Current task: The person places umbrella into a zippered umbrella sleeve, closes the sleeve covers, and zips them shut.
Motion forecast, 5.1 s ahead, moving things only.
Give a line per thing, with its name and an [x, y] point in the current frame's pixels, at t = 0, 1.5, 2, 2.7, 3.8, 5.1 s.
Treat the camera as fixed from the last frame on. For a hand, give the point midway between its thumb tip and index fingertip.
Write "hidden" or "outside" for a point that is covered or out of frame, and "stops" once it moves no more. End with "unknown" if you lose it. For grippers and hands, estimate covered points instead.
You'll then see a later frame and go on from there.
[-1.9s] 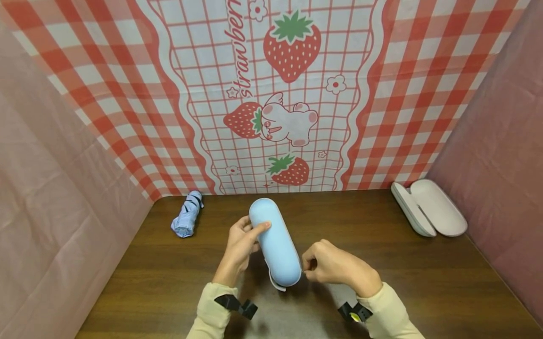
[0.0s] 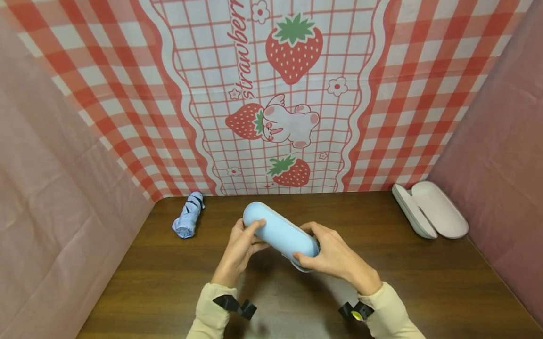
light blue umbrella case: [281, 233] [283, 261] [284, 267] [284, 276] [282, 279] [278, 268]
left hand: [264, 218] [298, 252] [303, 261] [304, 271] [303, 273] [296, 263]
right hand: [301, 241] [300, 251] [300, 254] [309, 250] [307, 250] [312, 240]

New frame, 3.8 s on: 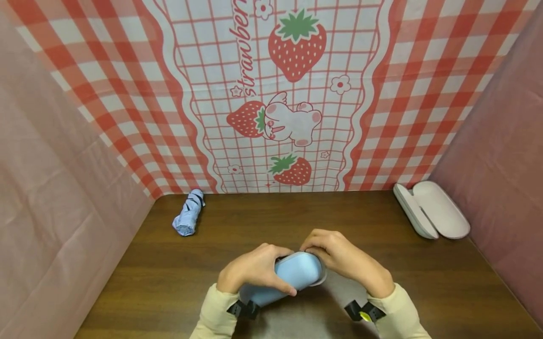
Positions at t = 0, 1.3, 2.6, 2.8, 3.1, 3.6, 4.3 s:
left hand: [303, 272] [296, 262] [301, 255] [300, 257] [299, 255] stops
right hand: [308, 250] [313, 240] [315, 235] [315, 235] [317, 235] stops

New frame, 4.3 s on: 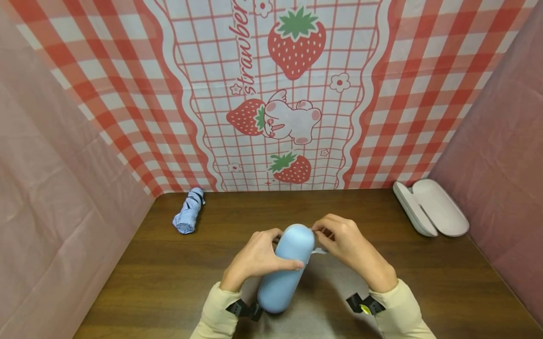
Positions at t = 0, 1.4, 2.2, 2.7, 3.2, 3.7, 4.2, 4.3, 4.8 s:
light blue umbrella case: [286, 267] [285, 262] [285, 261] [285, 262] [285, 262] [284, 266] [283, 275] stops
left hand: [300, 249] [297, 243] [296, 240] [296, 240] [296, 240] [297, 247] [302, 258] stops
right hand: [319, 230] [321, 232] [318, 237] [317, 240] [316, 240] [315, 238] [308, 243] [306, 247] [310, 253]

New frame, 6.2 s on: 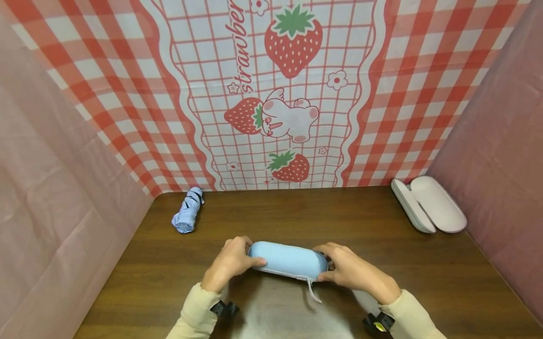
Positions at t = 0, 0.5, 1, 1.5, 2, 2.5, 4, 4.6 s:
light blue umbrella case: [288, 261] [285, 267] [285, 260] [283, 244] [272, 231] [266, 221] [260, 210] [256, 209]
left hand: [265, 253] [270, 239] [276, 235] [279, 235] [268, 224] [262, 216] [257, 208] [260, 206]
right hand: [318, 263] [310, 277] [301, 274] [296, 257] [282, 243] [273, 233] [267, 219] [284, 216]

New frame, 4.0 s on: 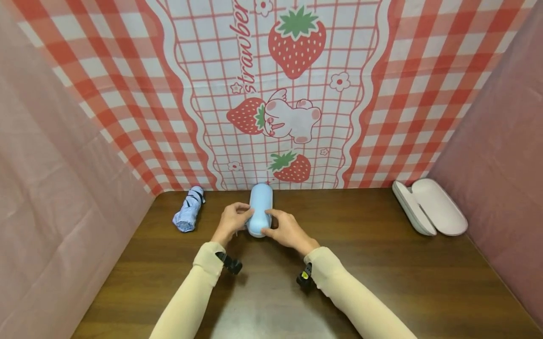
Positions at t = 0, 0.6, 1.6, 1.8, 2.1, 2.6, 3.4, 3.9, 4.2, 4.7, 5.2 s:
white open umbrella case: [429, 208] [429, 208] [429, 208] [429, 208] [429, 207] [427, 207] [420, 212] [397, 220] [381, 225] [358, 235] [342, 244]
left hand: [258, 208] [261, 206] [303, 216] [312, 220] [330, 228] [341, 244] [338, 246] [332, 243] [329, 241] [324, 237] [318, 228]
right hand: [268, 219] [285, 217] [387, 190] [402, 188] [424, 193] [448, 205] [451, 213] [426, 221] [410, 226] [385, 234] [370, 242]

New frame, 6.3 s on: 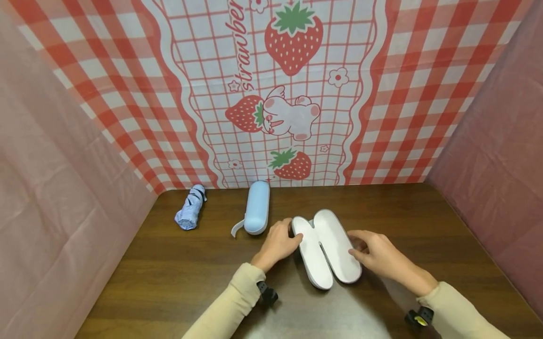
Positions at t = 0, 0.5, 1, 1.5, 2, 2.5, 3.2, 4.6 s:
white open umbrella case: [326, 250] [319, 255] [312, 260] [307, 266] stops
folded blue umbrella: [191, 207] [191, 207] [191, 207] [191, 207] [191, 207] [191, 207] [192, 207] [205, 202]
left hand: [302, 226] [296, 229] [290, 233] [287, 236] [282, 231] [235, 190] [189, 188] [212, 203]
right hand: [352, 241] [345, 252] [338, 260] [333, 242] [327, 239] stops

